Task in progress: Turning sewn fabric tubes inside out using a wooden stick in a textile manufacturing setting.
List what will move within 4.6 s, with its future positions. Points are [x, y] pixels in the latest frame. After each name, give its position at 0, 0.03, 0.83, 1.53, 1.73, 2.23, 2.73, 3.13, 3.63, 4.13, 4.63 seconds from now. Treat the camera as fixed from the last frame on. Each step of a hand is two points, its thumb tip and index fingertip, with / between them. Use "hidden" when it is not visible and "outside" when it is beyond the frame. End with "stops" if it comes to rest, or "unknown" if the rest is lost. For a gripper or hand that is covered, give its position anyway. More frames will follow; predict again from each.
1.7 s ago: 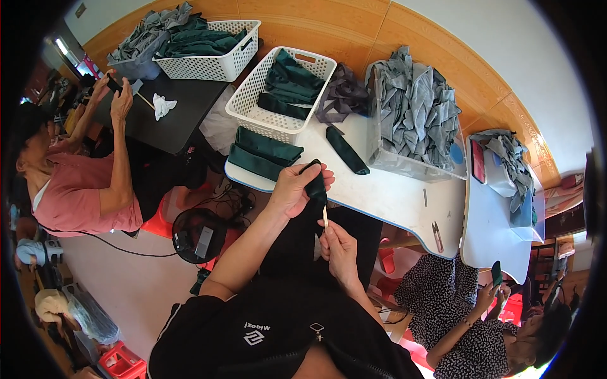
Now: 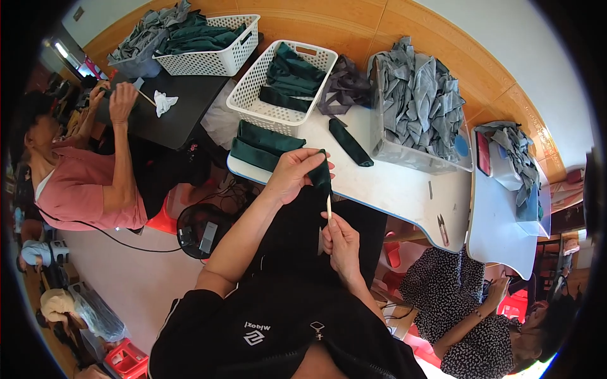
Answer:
wooden stick: [329, 203] [328, 203] [327, 205] [336, 203] [338, 203] [349, 194] [376, 176] [348, 168] [291, 137] [345, 136] [337, 200]
dark green fabric tube: [321, 173] [320, 173] [315, 177] [321, 172] [322, 171] [328, 157] [313, 155] [288, 185] [258, 158] stops
dark green fabric tube: [350, 143] [350, 143] [350, 143] [350, 143] [350, 143] [350, 143] [350, 143] [350, 143] [350, 143] [350, 143] [325, 183]
left hand: [320, 168]/[327, 169] [318, 167]/[326, 169] [314, 160]/[323, 163] [321, 168]/[330, 168] [326, 160]/[335, 162] [334, 165]/[338, 165] [308, 145]/[313, 144] [253, 182]/[254, 180] [220, 148]/[219, 145] [255, 199]/[254, 186] [332, 182]/[339, 183]
right hand: [329, 230]/[319, 224] [329, 230]/[319, 224] [328, 230]/[318, 224] [337, 229]/[326, 223] [339, 230]/[328, 224] [348, 222]/[338, 215] [346, 216]/[348, 205] [322, 204]/[328, 200] [274, 171]/[281, 173] [334, 171]/[337, 165] [350, 233]/[352, 225]

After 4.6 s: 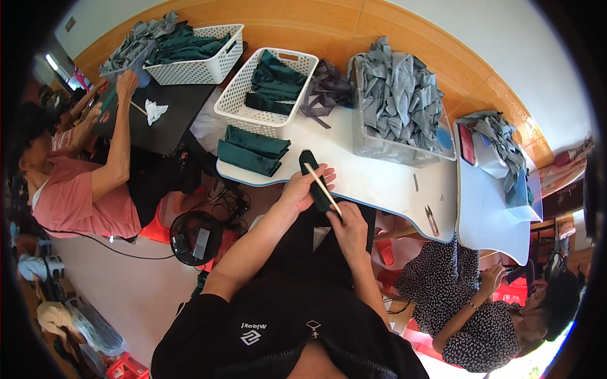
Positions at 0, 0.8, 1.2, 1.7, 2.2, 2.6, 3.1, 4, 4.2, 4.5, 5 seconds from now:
wooden stick: [324, 190] [340, 208] [339, 209] [331, 208] [325, 207] [321, 207] [324, 201] [323, 206] [322, 208] [326, 209] [321, 211]
dark green fabric tube: [316, 183] [310, 186] [316, 187] [324, 194] [325, 197] [319, 196] stops
left hand: [319, 175]/[326, 176] [305, 166]/[326, 171] [319, 171]/[336, 175] [325, 197]/[333, 197] [310, 183]/[316, 181] [304, 172]/[314, 176] [298, 170]/[309, 170] [304, 175]/[313, 174] [305, 179]/[315, 181] [305, 177]/[316, 178] [307, 173]/[318, 175]
right hand: [338, 221]/[339, 213] [355, 246]/[352, 236] [348, 242]/[346, 233] [334, 229]/[328, 223] [326, 229]/[319, 224] [323, 229]/[316, 224] [326, 227]/[318, 223] [325, 230]/[316, 227] [324, 231]/[316, 228] [325, 231]/[315, 229] [322, 237]/[313, 235]

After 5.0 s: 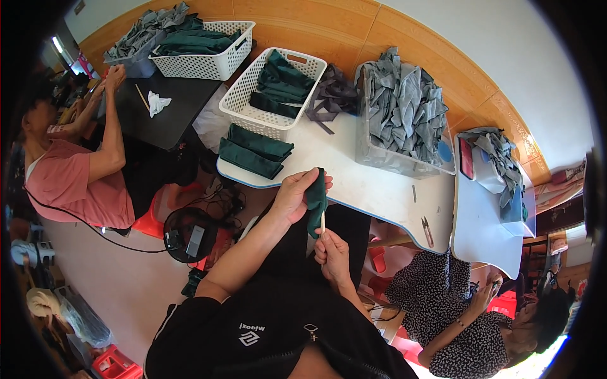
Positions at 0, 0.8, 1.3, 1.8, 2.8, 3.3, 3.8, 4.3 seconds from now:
left hand: [311, 180]/[321, 182] [311, 178]/[321, 178] [305, 170]/[316, 170] [309, 176]/[319, 176] [308, 173]/[317, 172] [310, 176]/[318, 176] [305, 170]/[314, 168] [307, 169]/[316, 173]
right hand: [323, 243]/[313, 241] [322, 238]/[312, 237] [322, 231]/[312, 229] stops

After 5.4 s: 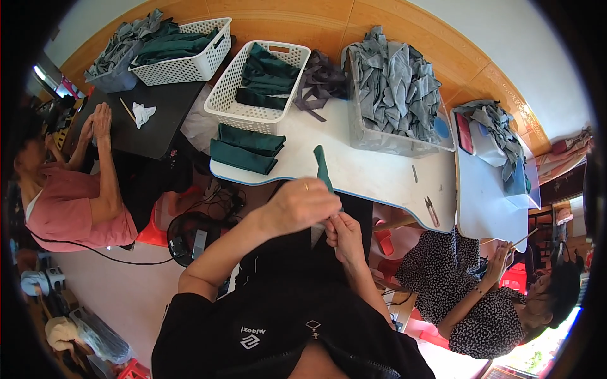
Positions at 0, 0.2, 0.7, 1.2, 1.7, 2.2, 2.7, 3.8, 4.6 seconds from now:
wooden stick: hidden hidden [310, 211] [307, 209] [301, 216] [308, 214] [307, 220] [313, 229] [326, 227]
dark green fabric tube: [323, 172] [319, 183] [298, 190] [294, 189] [289, 195] [299, 193] [297, 198] [300, 206] [315, 205]
left hand: [327, 224]/[330, 217] [323, 248]/[330, 240] [280, 167]/[304, 169] [274, 174]/[293, 172] [282, 181]/[286, 172] [291, 187]/[300, 182] [291, 188]/[299, 183] [294, 187]/[303, 187] [312, 190]/[322, 186]
right hand: [331, 222]/[320, 220] [328, 214]/[319, 209] [314, 232]/[304, 228] [309, 234]/[299, 232] [305, 242]/[295, 240] [309, 240]/[300, 236] [310, 247]/[300, 243] [315, 256]/[305, 251] [327, 253]/[317, 249]

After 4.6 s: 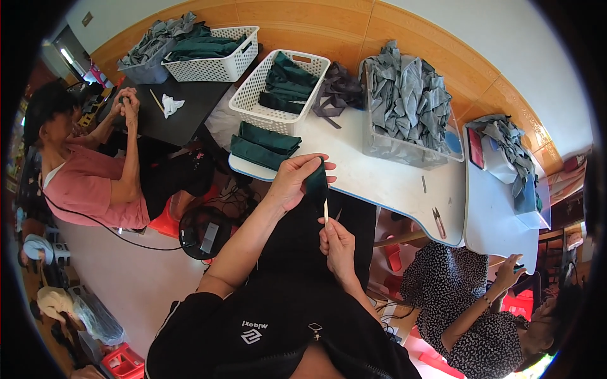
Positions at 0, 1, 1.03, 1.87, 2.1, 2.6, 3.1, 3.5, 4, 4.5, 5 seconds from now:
wooden stick: [326, 208] [319, 206] [319, 206] [325, 194] [333, 202] [335, 154] [306, 140] [340, 145] [346, 152] [350, 161] [350, 161]
dark green fabric tube: [317, 187] [304, 183] [304, 182] [313, 168] [308, 163] [286, 163] [256, 151] stops
left hand: [314, 169]/[324, 167] [285, 151]/[295, 155] [287, 151]/[296, 155] [311, 141]/[317, 140] [307, 136]/[312, 133] [266, 125]/[270, 121] [224, 133]/[224, 132] [223, 142]/[220, 137] [220, 152]/[220, 149] [227, 142]/[224, 138] [225, 146]/[221, 140]
right hand: [325, 234]/[316, 230] [304, 213]/[297, 208] [304, 212]/[298, 208] [327, 196]/[320, 192] [337, 207]/[335, 200] [313, 172]/[314, 163] [270, 150]/[279, 146] [303, 150]/[305, 146] [342, 162]/[345, 152] [276, 160]/[288, 159] [271, 164]/[287, 158]

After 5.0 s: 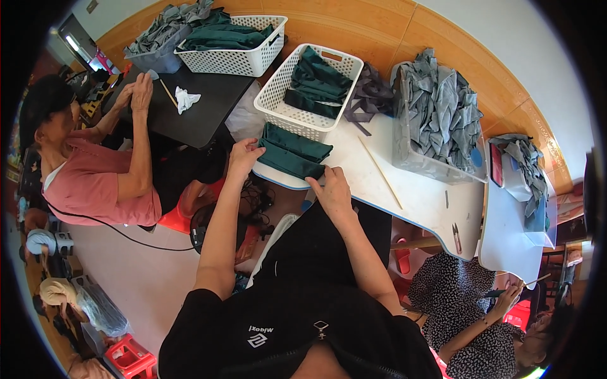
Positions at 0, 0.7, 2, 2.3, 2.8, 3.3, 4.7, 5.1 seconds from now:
gray inside-out fabric tube: hidden hidden hidden hidden [413, 189] [406, 207] [393, 209] [388, 211]
left hand: [255, 155]/[249, 147] [294, 168]/[288, 158] [343, 227]/[348, 222] [360, 235]/[366, 231] [395, 184]/[408, 189] [406, 207]/[401, 204] [388, 221]/[386, 226] [384, 212]/[384, 212]
right hand: [313, 185]/[328, 177] [337, 188]/[347, 178] [463, 146]/[464, 140] [468, 139]/[466, 136] [424, 204]/[419, 201] [393, 225]/[398, 216] [387, 224]/[386, 221] [386, 228]/[384, 222]

